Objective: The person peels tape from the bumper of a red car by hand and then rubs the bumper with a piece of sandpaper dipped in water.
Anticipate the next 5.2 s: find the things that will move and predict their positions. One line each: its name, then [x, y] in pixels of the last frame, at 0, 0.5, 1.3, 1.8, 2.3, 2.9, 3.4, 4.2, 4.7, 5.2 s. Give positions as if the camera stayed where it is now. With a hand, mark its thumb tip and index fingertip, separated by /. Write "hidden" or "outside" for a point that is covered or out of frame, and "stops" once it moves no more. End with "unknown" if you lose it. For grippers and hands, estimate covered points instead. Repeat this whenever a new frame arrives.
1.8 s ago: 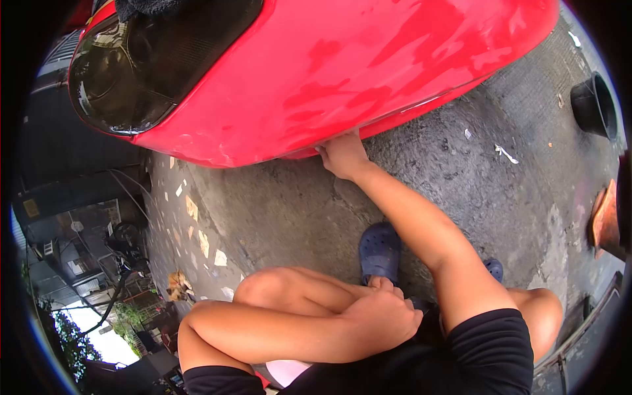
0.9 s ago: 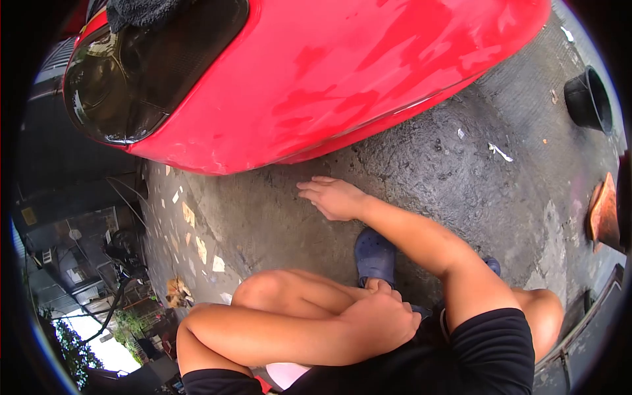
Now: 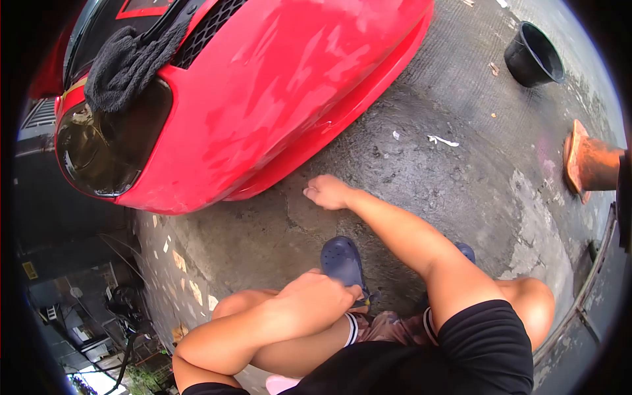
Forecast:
black sandpaper piece: [361, 298] [363, 268] [412, 115] [469, 82] [547, 94] [555, 72] [537, 49] [523, 18] outside [529, 30]
left hand: [338, 310]/[344, 293] [342, 279]/[344, 269] [400, 110]/[397, 101] [403, 30]/[396, 10] outside outside outside outside outside outside
right hand: [302, 191]/[314, 195] [380, 133]/[380, 129] [435, 85]/[401, 105] [468, 82]/[454, 74] [551, 98]/[546, 81] [558, 71]/[558, 72] [540, 51]/[540, 47] [531, 75]/[529, 76] outside [532, 38]/[531, 30]

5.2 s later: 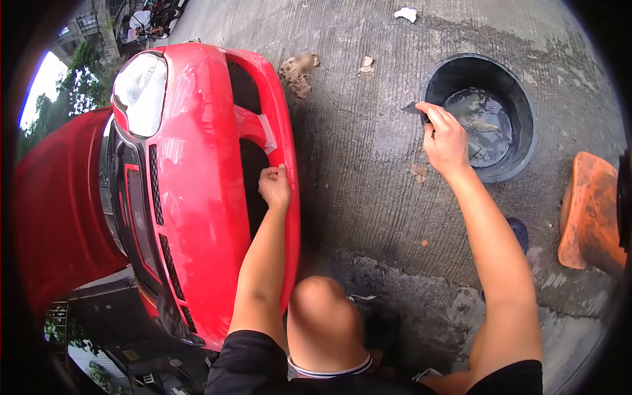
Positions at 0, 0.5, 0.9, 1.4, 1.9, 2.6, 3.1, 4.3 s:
left hand: [282, 164]/[278, 172] [274, 144]/[273, 149] [272, 145]/[270, 151] [265, 156]/[266, 158] [268, 148]/[270, 155] [267, 151]/[275, 154] [264, 151]/[273, 153] [276, 148]/[276, 150]

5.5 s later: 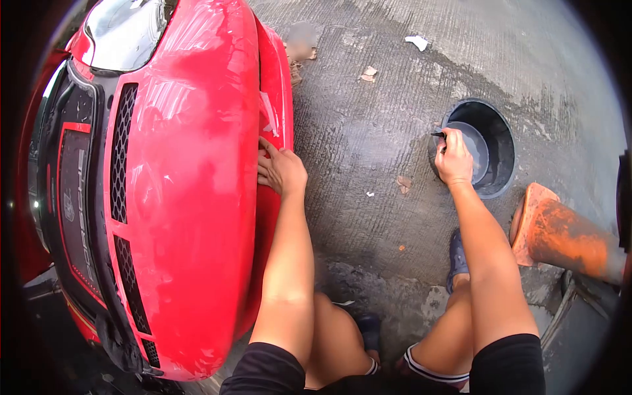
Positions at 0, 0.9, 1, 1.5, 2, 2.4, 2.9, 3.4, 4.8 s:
strip of white masking tape: [270, 114] [270, 114] [270, 114] [270, 114] [270, 114] [270, 114] [270, 114] [270, 114] [307, 52]
left hand: [281, 150]/[256, 139] [279, 149]/[253, 140] [279, 148]/[253, 139] [282, 156]/[257, 142] [285, 157]/[257, 143] [284, 158]/[257, 143] [284, 159]/[255, 143] [285, 160]/[257, 143] [317, 42]/[307, 46]

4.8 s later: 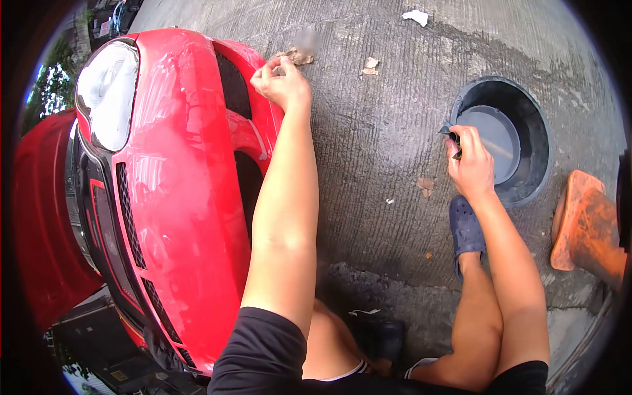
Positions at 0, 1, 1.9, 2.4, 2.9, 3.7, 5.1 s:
strip of white masking tape: [278, 71] [305, 166] [307, 171] [310, 174] [304, 172] [304, 173] [304, 193]
left hand: [284, 57]/[276, 64] [263, 156]/[260, 163] [262, 156]/[262, 162] [264, 158]/[261, 163] [261, 159]/[254, 160] [259, 160]/[263, 158] [262, 158]/[263, 165]

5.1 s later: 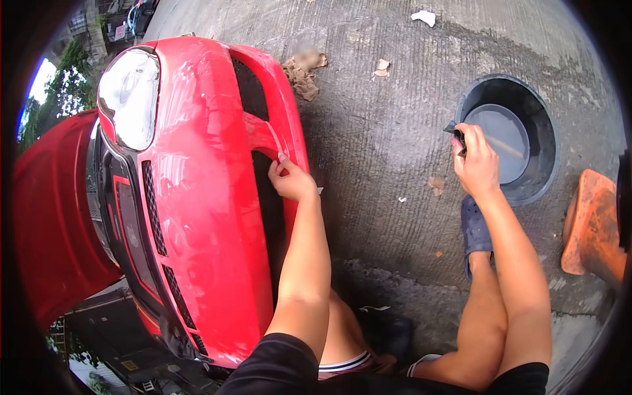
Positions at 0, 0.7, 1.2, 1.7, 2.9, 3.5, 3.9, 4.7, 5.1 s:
black sandpaper piece: [457, 135] [457, 135] [481, 128] [479, 148] [479, 148] hidden hidden hidden hidden
strip of white masking tape: [320, 191] [346, 149] [345, 166] [367, 179] [387, 168] stops
left hand: [278, 157]/[280, 164] [305, 110]/[307, 113] [321, 152]/[324, 154] [353, 176]/[351, 167] [195, 187]/[182, 184] [203, 191]/[184, 182] [198, 191]/[184, 183] [193, 187]/[178, 171] [197, 195]/[180, 186]
right hand: [456, 142]/[460, 128] [455, 141]/[458, 128] [479, 128]/[492, 122] [373, 188]/[371, 173] [303, 150]/[305, 147] [284, 157]/[288, 152] [282, 158]/[287, 149] stops

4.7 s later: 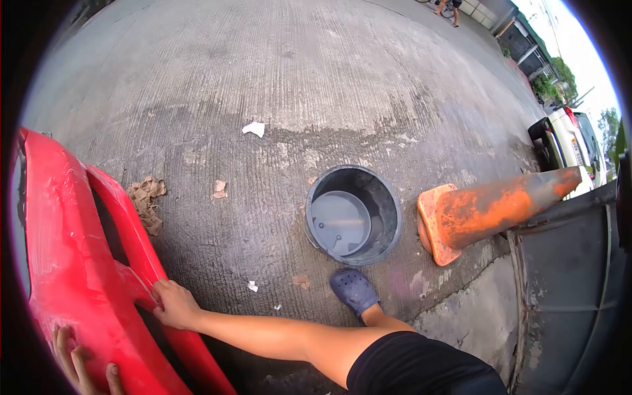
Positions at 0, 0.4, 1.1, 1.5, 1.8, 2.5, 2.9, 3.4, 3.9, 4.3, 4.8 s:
left hand: [106, 362]/[80, 342] [111, 370]/[88, 361] [110, 366]/[88, 356] stops

